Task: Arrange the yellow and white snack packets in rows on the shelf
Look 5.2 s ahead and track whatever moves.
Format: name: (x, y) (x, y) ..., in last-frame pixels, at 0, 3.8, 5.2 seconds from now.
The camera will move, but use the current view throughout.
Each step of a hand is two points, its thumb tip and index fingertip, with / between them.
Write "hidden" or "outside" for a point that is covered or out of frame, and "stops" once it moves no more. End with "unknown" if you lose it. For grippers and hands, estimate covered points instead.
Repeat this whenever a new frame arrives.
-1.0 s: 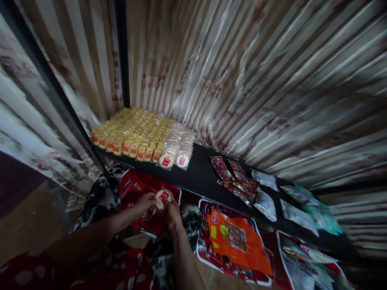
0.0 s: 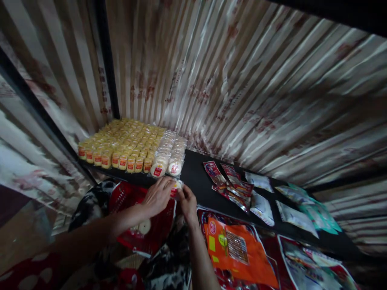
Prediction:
round white snack packet with red label: (175, 188) (173, 171) (173, 171)
round white snack packet with red label: hidden (146, 213) (170, 189)
left hand: (169, 191)/(177, 183) (143, 211)/(143, 214) (162, 195)/(171, 186)

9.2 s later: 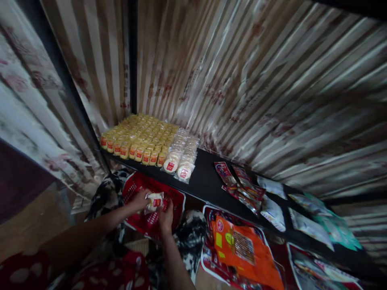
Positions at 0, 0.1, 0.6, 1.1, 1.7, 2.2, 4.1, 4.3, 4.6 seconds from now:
round white snack packet with red label: (155, 201) (155, 202) (166, 190) (169, 170) stops
round white snack packet with red label: hidden hidden (141, 209) hidden hidden hidden hidden (155, 200) (161, 200)
left hand: (149, 202)/(153, 199) (149, 203)/(154, 200) (164, 184)/(170, 179) (163, 186)/(171, 176) (164, 184)/(170, 174) (169, 182)/(171, 172) unknown
right hand: (161, 206)/(166, 198) (159, 206)/(163, 195) (170, 192)/(170, 187) (175, 173)/(177, 170) (184, 180)/(185, 175) (185, 181)/(185, 174) unknown

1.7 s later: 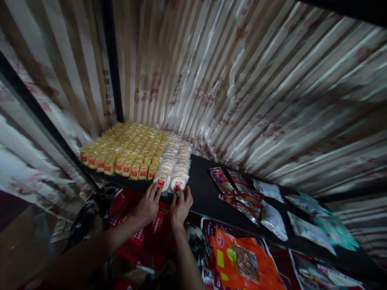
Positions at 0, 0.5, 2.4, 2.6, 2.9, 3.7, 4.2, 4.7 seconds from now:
round white snack packet with red label: hidden hidden hidden (147, 218) (152, 219) (168, 219) (179, 194) (179, 190)

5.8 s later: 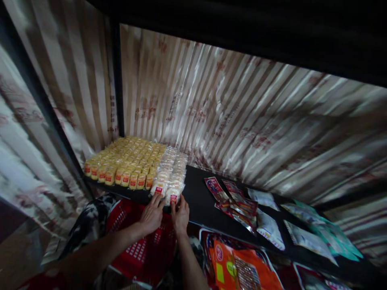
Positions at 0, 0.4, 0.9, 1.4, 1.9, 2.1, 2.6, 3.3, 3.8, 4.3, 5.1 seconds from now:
round white snack packet with red label: (174, 196) (174, 196) (173, 192) (174, 193) (173, 195) (172, 191) (171, 192) (171, 194) (173, 201) (172, 206) (172, 206)
left hand: (158, 212)/(166, 200) (158, 216)/(166, 201) (156, 220)/(165, 203) (157, 220)/(164, 203) (157, 221)/(164, 204) (157, 219)/(164, 203) (159, 220)/(164, 205) (159, 220)/(165, 203) (156, 216)/(165, 205) (166, 168)/(170, 168) (170, 147)/(171, 149)
right hand: (175, 201)/(180, 195) (174, 200)/(180, 195) (173, 199)/(180, 195) (173, 198)/(180, 194) (173, 201)/(180, 195) (174, 200)/(180, 195) (177, 202)/(180, 195) (176, 201)/(179, 194) (180, 200)/(180, 198) (190, 161)/(188, 160) (175, 149)/(173, 149)

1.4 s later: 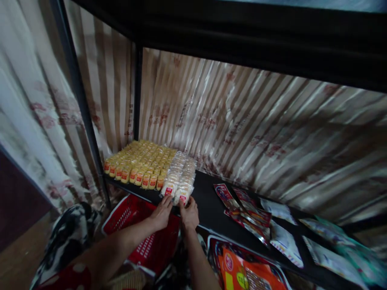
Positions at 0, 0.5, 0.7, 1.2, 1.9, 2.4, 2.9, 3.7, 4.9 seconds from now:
round white snack packet with red label: (183, 197) (181, 199) (180, 196) (180, 197) (180, 199) (181, 204) (181, 208) stops
left hand: (166, 220)/(174, 204) (166, 221)/(173, 205) (166, 219)/(173, 205) (169, 220)/(174, 207) (168, 220)/(174, 205) (166, 216)/(174, 207) (176, 171)/(180, 172) (179, 153)/(180, 154) (179, 152)/(180, 153)
right hand: (183, 201)/(189, 198) (182, 203)/(189, 199) (183, 203)/(189, 199) (186, 205)/(189, 199) (185, 203)/(188, 198) (189, 203)/(189, 202) (200, 166)/(197, 165) (185, 154)/(182, 154) (185, 154)/(184, 155)

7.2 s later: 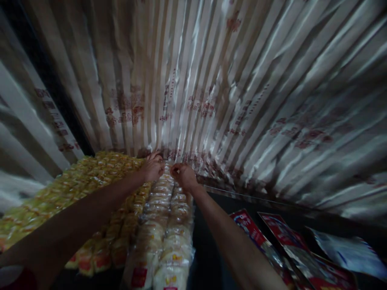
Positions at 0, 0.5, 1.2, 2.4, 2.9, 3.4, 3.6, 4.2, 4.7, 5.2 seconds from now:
left hand: (162, 171)/(163, 172) (161, 169)/(163, 171) (161, 175)/(160, 176) (160, 179)/(159, 179) (156, 185)/(155, 187) (156, 185)/(155, 187) (157, 187)/(155, 187) (152, 192)/(153, 193) (150, 198)/(151, 199) (149, 196)/(151, 198)
right hand: (174, 171)/(171, 172) (172, 177)/(170, 179) (169, 184)/(169, 183) (168, 189)/(165, 189) (168, 184)/(168, 185) (167, 193)/(165, 193) (168, 190)/(167, 191) (164, 203)/(162, 203) (165, 199)/(165, 197) (160, 208)/(158, 208)

